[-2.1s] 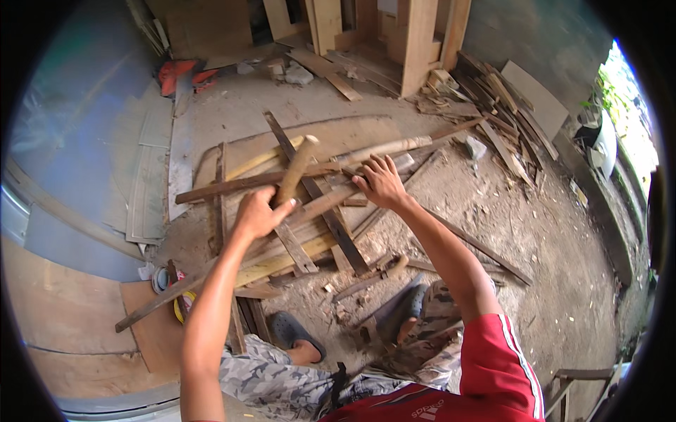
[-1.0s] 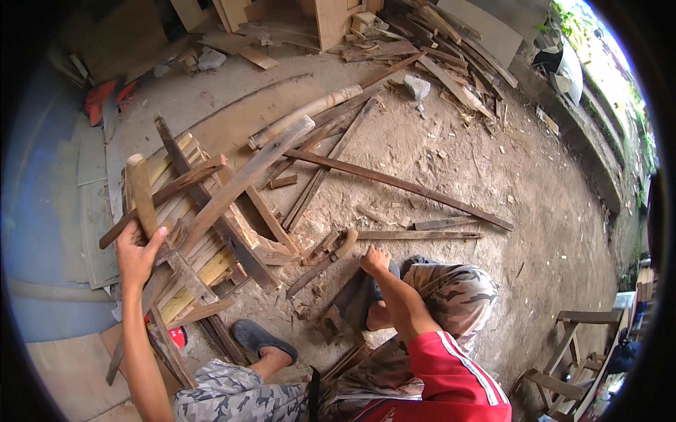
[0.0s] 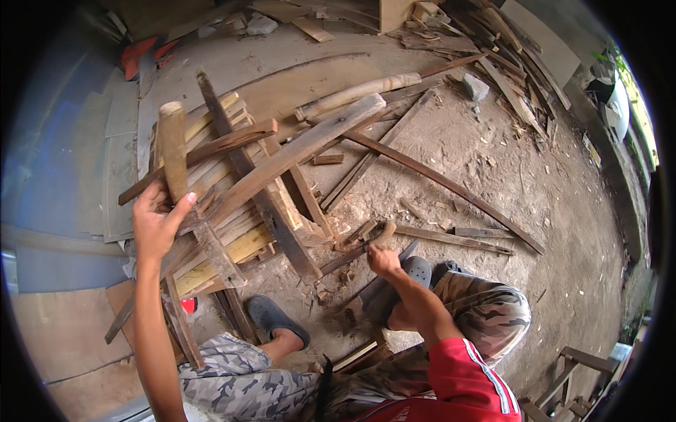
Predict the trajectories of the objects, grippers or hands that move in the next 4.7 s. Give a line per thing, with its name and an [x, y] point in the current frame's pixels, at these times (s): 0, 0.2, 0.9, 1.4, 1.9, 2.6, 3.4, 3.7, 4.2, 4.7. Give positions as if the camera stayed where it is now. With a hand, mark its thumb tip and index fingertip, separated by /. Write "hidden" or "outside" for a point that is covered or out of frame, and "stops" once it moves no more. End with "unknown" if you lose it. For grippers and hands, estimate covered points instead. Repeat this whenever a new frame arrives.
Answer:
claw hammer with wooden handle: [174, 156] [179, 152] [185, 161] [213, 146] [218, 140] [218, 146] [210, 149] [192, 123] [191, 129] [201, 118]
machete with wooden handle: [357, 251] [361, 249] [352, 269] [416, 241] [288, 213] [232, 231] [286, 210] [424, 220] [377, 258] [369, 268]
short flat wood piece: [219, 256] [219, 256] [219, 256] [219, 256] [219, 256] [219, 256] [219, 256] [206, 233] [186, 194] [206, 194]
left hand: [189, 196]/[181, 183] [193, 193]/[184, 184] [192, 202]/[183, 198] [218, 197]/[199, 196] [218, 191]/[205, 186] [221, 195]/[208, 193] [214, 194]/[199, 196] [206, 165]/[191, 170] [193, 145]/[191, 165] [199, 147]/[194, 166]
right hand: [369, 255]/[370, 250] [358, 252]/[364, 256] [378, 265]/[376, 257] [423, 288]/[434, 286] [311, 219]/[324, 211] [276, 246]/[288, 237] [294, 243]/[308, 223] [394, 229]/[400, 228] [373, 283]/[387, 276] [390, 244]/[401, 237]

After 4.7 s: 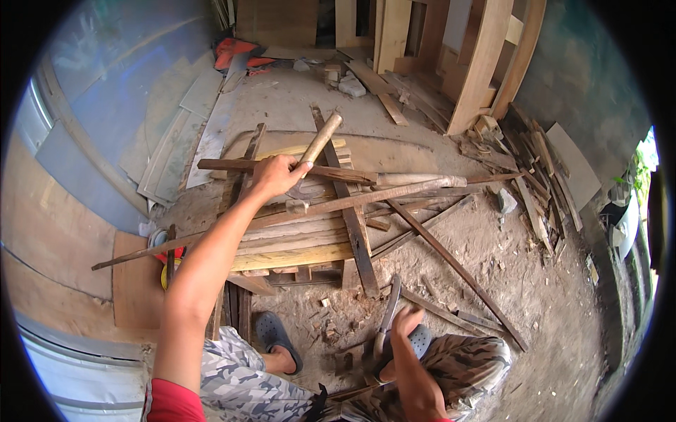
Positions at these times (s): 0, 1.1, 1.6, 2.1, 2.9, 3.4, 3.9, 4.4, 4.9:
claw hammer with wooden handle: [317, 147] [344, 194] [378, 202] [397, 210] [417, 219] [420, 231] [420, 214] [354, 192] [329, 205]
long weathered wooden plank: [285, 216] [285, 216] [285, 216] [285, 216] [294, 205] [275, 245] [269, 250] [260, 255] [258, 258]
short flat wood piece: [297, 204] [299, 227] [327, 278] [332, 316] stops
left hand: [307, 167]/[290, 179] [314, 244]/[283, 201] [321, 307]/[311, 267] [320, 276]/[307, 260] [294, 208]/[276, 221] [312, 233]/[298, 222] [297, 236]/[290, 221] [275, 241]/[266, 241] [280, 237]/[272, 239]
right hand: [402, 307]/[412, 304] [339, 200]/[343, 187] [355, 208]/[363, 216] [380, 214]/[393, 223] [415, 227]/[404, 214] [431, 228]/[414, 226] [411, 222]/[415, 211] [335, 206]/[349, 210] [307, 224]/[319, 220]

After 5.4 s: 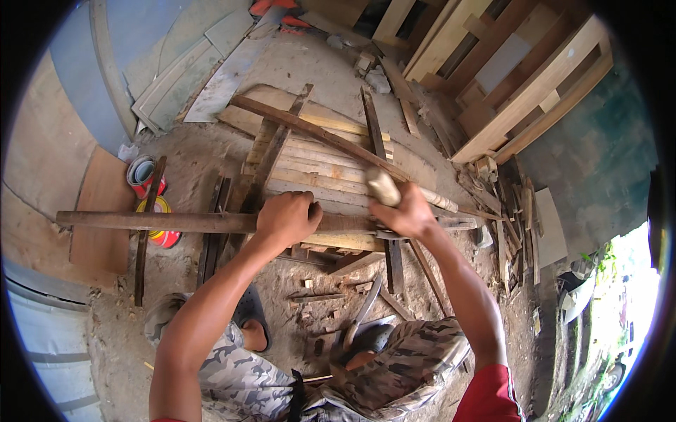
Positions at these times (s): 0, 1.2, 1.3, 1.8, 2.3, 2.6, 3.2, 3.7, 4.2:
claw hammer with wooden handle: [397, 202] [373, 199] [345, 217] [418, 191] [406, 201] [403, 203] [381, 201] [354, 221] [454, 204]
left hand: [318, 208]/[304, 210] [316, 205]/[301, 210] [313, 208]/[300, 214] [319, 223]/[307, 219] [109, 204]/[121, 202] [124, 200]/[138, 205] [128, 202]/[138, 213] [138, 197]/[149, 207] [130, 198]/[141, 208]
right hand: [377, 209]/[380, 211] [338, 221]/[346, 210] [322, 219]/[327, 208] [402, 196]/[404, 198] [383, 203]/[392, 205] [381, 207]/[384, 202] [352, 208]/[363, 201] [333, 235]/[341, 228] [441, 180]/[444, 196]

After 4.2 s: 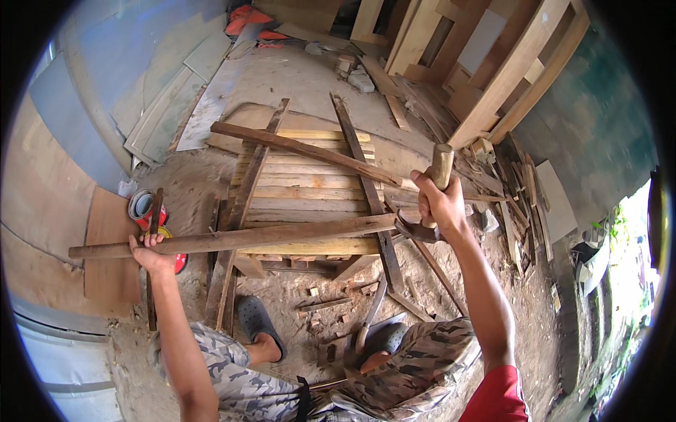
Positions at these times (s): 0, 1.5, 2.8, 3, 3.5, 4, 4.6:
claw hammer with wooden handle: [433, 195] [347, 338] [439, 268] [417, 269] [401, 271] [422, 264] [399, 265]
long weathered wooden plank: [277, 234] [314, 230] [289, 240] [291, 241] [297, 239] [297, 235] [296, 233]
left hand: [129, 234]/[141, 241] [324, 239]/[322, 221] [322, 249]/[299, 224] [326, 247]/[303, 220] [325, 245]/[297, 225] [323, 240]/[293, 225] [320, 237]/[289, 226]
right hand: [415, 172]/[422, 188] [339, 333]/[338, 334] [429, 303]/[448, 271] [403, 296]/[428, 267] [402, 297]/[423, 271] [410, 289]/[429, 264] [395, 292]/[411, 266]

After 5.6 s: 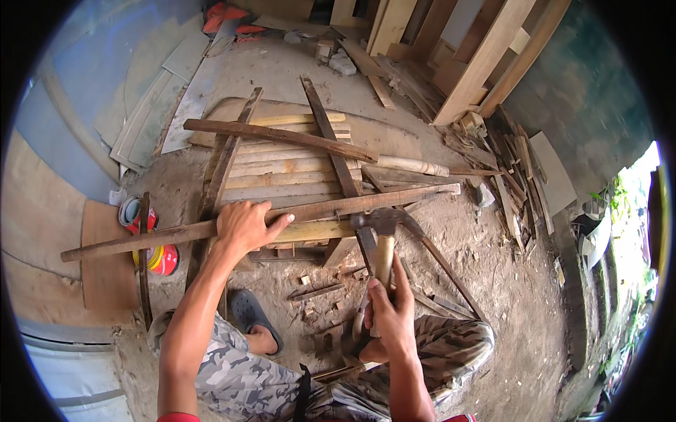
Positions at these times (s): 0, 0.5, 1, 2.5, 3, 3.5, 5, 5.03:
claw hammer with wooden handle: [384, 256] [429, 277] [443, 268] [388, 219] [411, 238] [403, 244] [455, 240] [450, 239]
long weathered wooden plank: [269, 218] [279, 215] [275, 231] [263, 251] [246, 242] [224, 247] [290, 214] [288, 213]
dark flat wooden slat: [344, 177] [344, 177] [344, 177] [344, 177] [344, 177] [344, 177] [360, 175] [358, 173]
left hand: [293, 221]/[266, 211] [286, 219]/[270, 206] [299, 236]/[270, 225] [306, 264]/[275, 238] [305, 241]/[277, 218] [275, 233]/[263, 205] [199, 252]/[173, 245] [200, 249]/[174, 243]
right hand: [373, 283]/[393, 257] [415, 301]/[425, 282] [425, 293]/[437, 278] [389, 246]/[399, 223] [411, 263]/[412, 252] [399, 263]/[399, 256] [445, 235]/[450, 234] [440, 233]/[442, 232]

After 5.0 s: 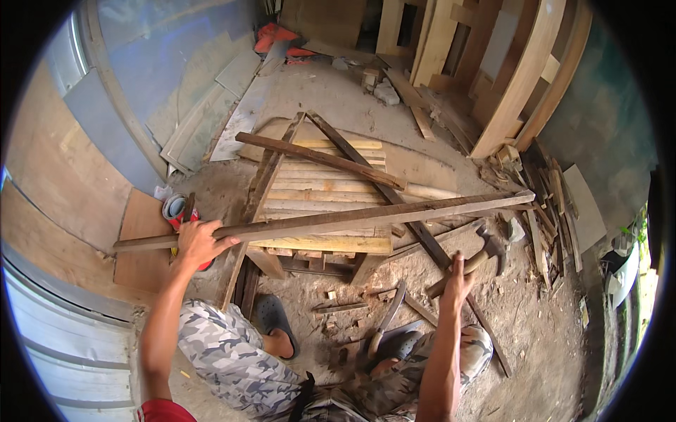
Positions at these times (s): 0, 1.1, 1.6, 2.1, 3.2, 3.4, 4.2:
claw hammer with wooden handle: [472, 264] [451, 312] [396, 238] [415, 216] [373, 240] [411, 224] [383, 238]
long weathered wooden plank: [322, 223] [307, 245] [297, 245] [301, 245] [306, 249] stops
dark flat wooden slat: [389, 193] [350, 185] stops
left hand: [239, 243]/[215, 235] [300, 258]/[280, 236] [306, 259]/[284, 238] [305, 262]/[286, 235] [306, 263]/[285, 243] stops
right hand: [462, 257]/[466, 257] [433, 314]/[441, 312] [379, 260]/[391, 251] [398, 240]/[409, 236] [369, 265]/[382, 254] [388, 243]/[406, 231] [372, 261]/[386, 253]

